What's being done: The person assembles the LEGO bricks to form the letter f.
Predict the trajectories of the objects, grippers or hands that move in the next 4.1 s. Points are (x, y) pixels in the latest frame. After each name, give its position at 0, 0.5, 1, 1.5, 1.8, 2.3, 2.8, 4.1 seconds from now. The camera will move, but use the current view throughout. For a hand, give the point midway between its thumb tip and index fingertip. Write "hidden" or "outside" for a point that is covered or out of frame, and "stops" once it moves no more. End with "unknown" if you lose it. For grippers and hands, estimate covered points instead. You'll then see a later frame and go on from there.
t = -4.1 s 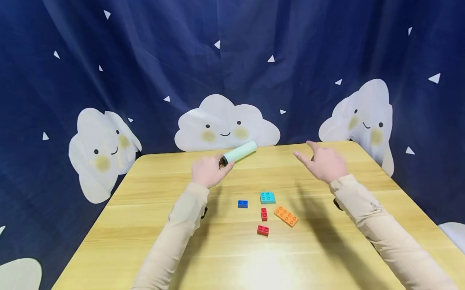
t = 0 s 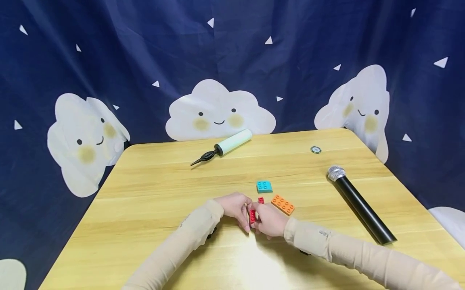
small red LEGO brick: (252, 216) (253, 216) (256, 216) (258, 217) stops
left hand: (248, 224) (252, 222) (253, 221) (254, 222) (256, 224) (256, 223) (257, 223) (261, 225)
right hand: (250, 223) (251, 221) (257, 227) (278, 211) (290, 207) (281, 203) (279, 204) (277, 208)

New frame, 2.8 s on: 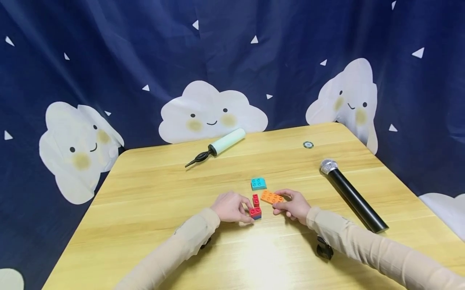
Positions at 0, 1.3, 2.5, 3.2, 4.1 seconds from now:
flat orange LEGO plate: (272, 198) (271, 201) (260, 211) stops
right hand: (273, 200) (272, 204) (261, 215) (261, 214) (266, 214)

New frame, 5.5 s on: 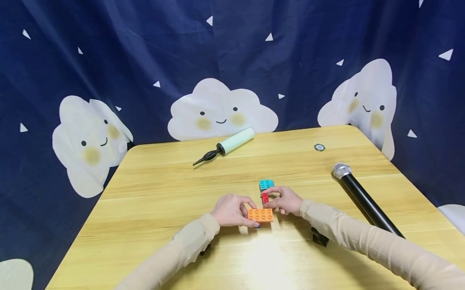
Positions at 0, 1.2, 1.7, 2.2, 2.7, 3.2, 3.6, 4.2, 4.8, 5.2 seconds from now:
small red LEGO brick: (265, 198) (259, 210) stops
right hand: (262, 200) (256, 214) (256, 214) (257, 214) (256, 215) (255, 216) (256, 217) (255, 215) stops

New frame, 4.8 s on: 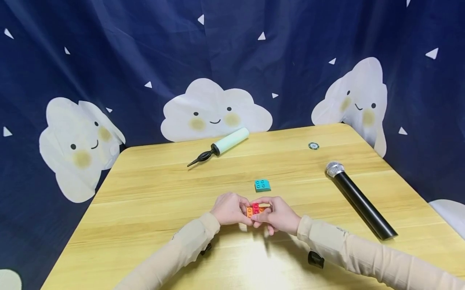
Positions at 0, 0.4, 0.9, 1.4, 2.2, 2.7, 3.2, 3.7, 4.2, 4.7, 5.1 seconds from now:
flat orange LEGO plate: (254, 211) (254, 211) (253, 212) (254, 211) (264, 213) (263, 214) (263, 214) (259, 208) stops
small red LEGO brick: (256, 209) (254, 208) (255, 209) (255, 207) (266, 209) (266, 213) (264, 212) (256, 205) stops
left hand: (252, 219) (252, 220) (252, 220) (253, 219) (256, 212) (261, 210) (263, 214) (253, 211) stops
right hand: (249, 213) (249, 214) (250, 215) (250, 213) (270, 189) (269, 200) (270, 203) (263, 207) (262, 209) (262, 186) (263, 184)

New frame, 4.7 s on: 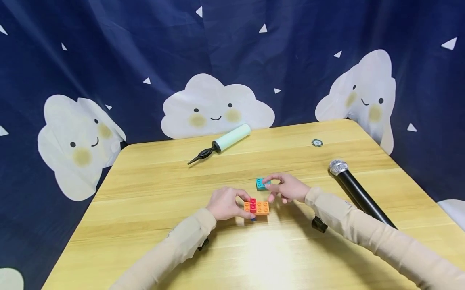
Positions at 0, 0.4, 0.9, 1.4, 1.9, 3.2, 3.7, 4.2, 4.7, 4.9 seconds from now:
turquoise curved LEGO brick: (262, 184) (263, 183) (265, 180) (261, 194) stops
right hand: (263, 185) (264, 183) (262, 181) (258, 197) stops

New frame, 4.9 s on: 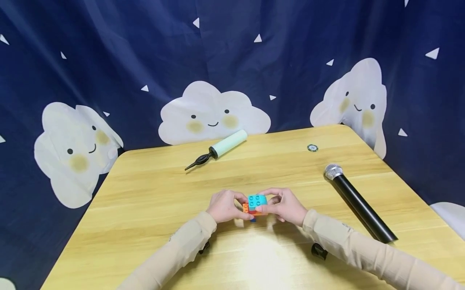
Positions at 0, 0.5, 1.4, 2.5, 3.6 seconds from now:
small blue LEGO brick: (253, 220) (252, 220) (254, 220) (256, 236) (251, 207)
small red LEGO brick: hidden hidden (255, 217) (254, 227) (250, 199)
flat orange LEGO plate: (250, 210) (255, 212) (255, 213) (254, 220) (249, 194)
small red LEGO brick: (252, 212) (252, 212) (254, 213) (253, 215) (249, 189)
turquoise curved LEGO brick: (257, 202) (257, 203) (258, 202) (258, 208) (253, 185)
left hand: (251, 212) (251, 212) (249, 211) (247, 224) (243, 197)
right hand: (255, 204) (264, 207) (261, 211) (261, 224) (257, 196)

